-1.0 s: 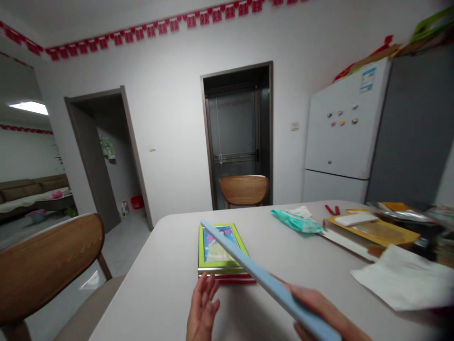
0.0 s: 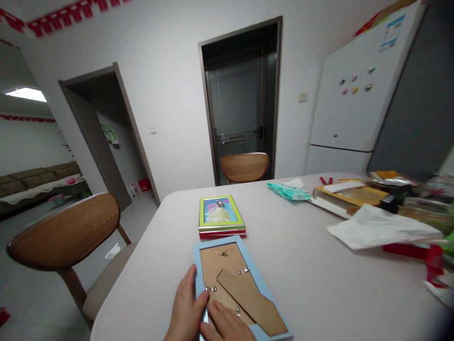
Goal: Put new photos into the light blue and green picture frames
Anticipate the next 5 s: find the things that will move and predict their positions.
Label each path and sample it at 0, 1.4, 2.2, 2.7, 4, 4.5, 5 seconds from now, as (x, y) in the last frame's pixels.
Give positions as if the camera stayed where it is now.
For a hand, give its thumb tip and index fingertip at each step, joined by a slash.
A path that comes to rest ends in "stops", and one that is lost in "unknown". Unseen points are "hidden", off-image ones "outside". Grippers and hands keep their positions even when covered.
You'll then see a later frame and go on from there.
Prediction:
light blue picture frame: (231, 284) (237, 283) (237, 284) (229, 284) (221, 287) (223, 290) (224, 292)
brown backing board with stand (blue frame's): (231, 284) (233, 284) (232, 283) (229, 282) (228, 282) (194, 286) (161, 290)
left hand: (203, 290)/(195, 266) (203, 283)/(203, 272) (201, 291)/(200, 271) (202, 291)/(201, 274) (202, 298)/(202, 278) unknown
right hand: (206, 335)/(197, 318) (248, 267)/(239, 265) (243, 262)/(237, 258) (206, 280)/(210, 280) (234, 312)/(228, 296) unknown

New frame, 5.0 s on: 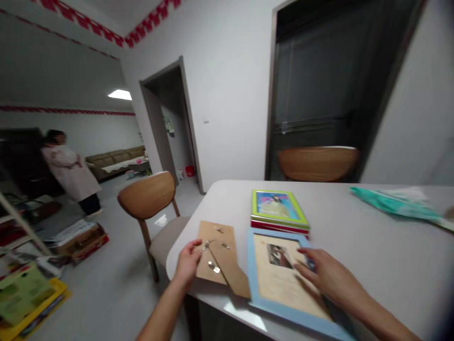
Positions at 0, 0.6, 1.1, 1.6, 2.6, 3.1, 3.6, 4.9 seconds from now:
light blue picture frame: (287, 275) (304, 271) (311, 276) (312, 286) (325, 286) stops
brown backing board with stand (blue frame's): (217, 253) (214, 251) (214, 251) (214, 251) (214, 251) (214, 251) (214, 251) (266, 262)
pink portrait photo with cream paper backing: (285, 272) (296, 272) (268, 251) (262, 267) (289, 263) (308, 279) (303, 282) (299, 252)
left hand: (206, 252)/(204, 242) (240, 259)/(237, 242) (263, 261)/(264, 240) (238, 279)/(235, 262) (281, 282)/(266, 260) outside/(301, 312) outside/(306, 326) (260, 296)/(260, 264)
right hand: (300, 264)/(300, 254) (321, 260)/(314, 242) (326, 263)/(319, 246) (339, 275)/(337, 261) (316, 260)/(307, 251) (325, 268)/(311, 254) (318, 273)/(318, 268) (299, 286)/(284, 265)

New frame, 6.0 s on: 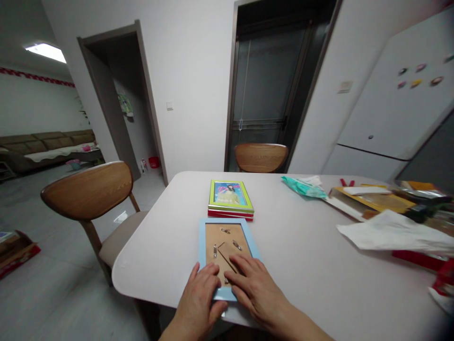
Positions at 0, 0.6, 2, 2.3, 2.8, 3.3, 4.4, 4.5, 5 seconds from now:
light blue picture frame: (228, 256) (226, 257) (219, 264) (230, 259) (225, 257) (226, 259) (228, 258) (227, 259) (226, 262)
left hand: (220, 303)/(223, 290) (220, 307)/(221, 290) (228, 310)/(223, 285) (222, 308)/(222, 291) (222, 306)/(223, 288) (218, 309)/(221, 291) stops
right hand: (236, 288)/(226, 278) (241, 307)/(226, 281) (245, 254)/(241, 249) (244, 242)/(234, 237) (211, 259)/(211, 260) (216, 254)/(208, 254) (219, 227)/(218, 229) (219, 227)/(218, 230) (220, 224)/(221, 223)

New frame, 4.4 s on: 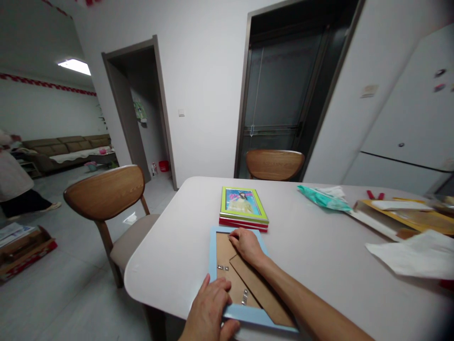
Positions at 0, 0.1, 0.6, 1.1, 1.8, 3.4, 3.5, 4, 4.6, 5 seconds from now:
light blue picture frame: (245, 273) (244, 273) (242, 274) (251, 264) (274, 266) (335, 276) stops
green picture frame: (243, 204) (243, 204) (243, 204) (243, 204) (243, 204) hidden (243, 235) (244, 269) (237, 281) (238, 282)
brown backing board with stand (blue frame's): (243, 271) (243, 271) (241, 271) (251, 262) hidden hidden hidden hidden hidden hidden
brown backing board with stand (green frame's): hidden hidden hidden hidden hidden hidden hidden (242, 262) (236, 278) (237, 280)
pink portrait photo with cream paper backing: hidden hidden hidden hidden (273, 261) (335, 275) stops
photo of woman in yellow dress: (242, 203) (242, 203) (242, 203) (242, 203) (242, 203) hidden (243, 233) hidden hidden hidden
left hand: (232, 327)/(233, 307) (233, 328)/(234, 308) (231, 326)/(236, 303) (241, 326)/(239, 312) (289, 314)/(259, 261) unknown
right hand: (232, 236)/(229, 238) (231, 236)/(230, 239) (232, 233)/(233, 232) (271, 253)/(259, 252) (299, 275)/(295, 255) unknown

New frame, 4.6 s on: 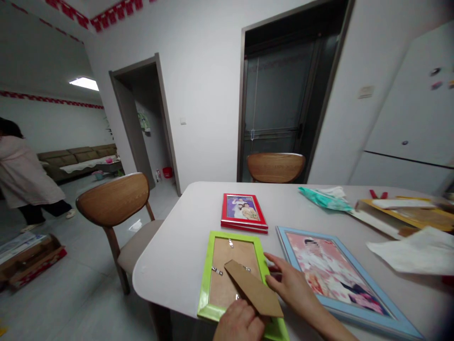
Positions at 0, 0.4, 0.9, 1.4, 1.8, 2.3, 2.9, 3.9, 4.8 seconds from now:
green picture frame: (238, 279) (238, 280) (239, 279) (237, 279) (237, 277) (238, 280) (239, 280) (241, 285) (248, 268)
brown backing board with stand (green frame's): (237, 278) (238, 278) (238, 278) (236, 278) (235, 276) (238, 279) (238, 279) (233, 266) (183, 267)
left hand: (266, 337)/(270, 317) (220, 294)/(227, 272) (211, 287)/(209, 263) (207, 289)/(209, 264) (207, 290)/(209, 265) (206, 290)/(210, 265) (206, 292)/(208, 265) (216, 268)/(216, 260) (179, 269)/(178, 254)
right hand: (270, 275)/(263, 254) (245, 266)/(241, 261) (230, 263)/(228, 262) (215, 264)/(215, 265) (238, 307)/(230, 309) (230, 259)/(226, 258) (229, 245)/(227, 242) (236, 264)/(233, 253) (267, 257)/(266, 239)

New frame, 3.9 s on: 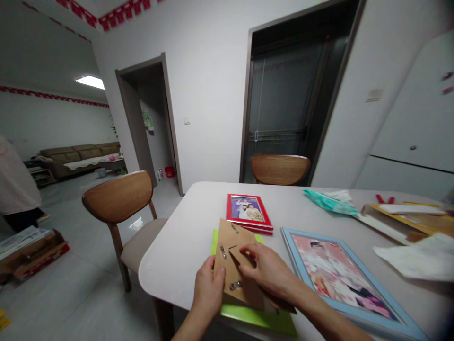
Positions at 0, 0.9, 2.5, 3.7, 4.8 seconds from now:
green picture frame: (248, 284) (255, 267) (251, 256) stops
brown backing board with stand (green frame's): (240, 265) (190, 265) (186, 259) stops
photo of woman in yellow dress: hidden (256, 265) (219, 260) (257, 265) (240, 255)
left hand: (223, 266)/(222, 259) (185, 266)/(184, 251) unknown
right hand: (244, 263)/(239, 252) (274, 257)/(272, 239) (231, 252)/(232, 233) (271, 253)/(262, 236) unknown

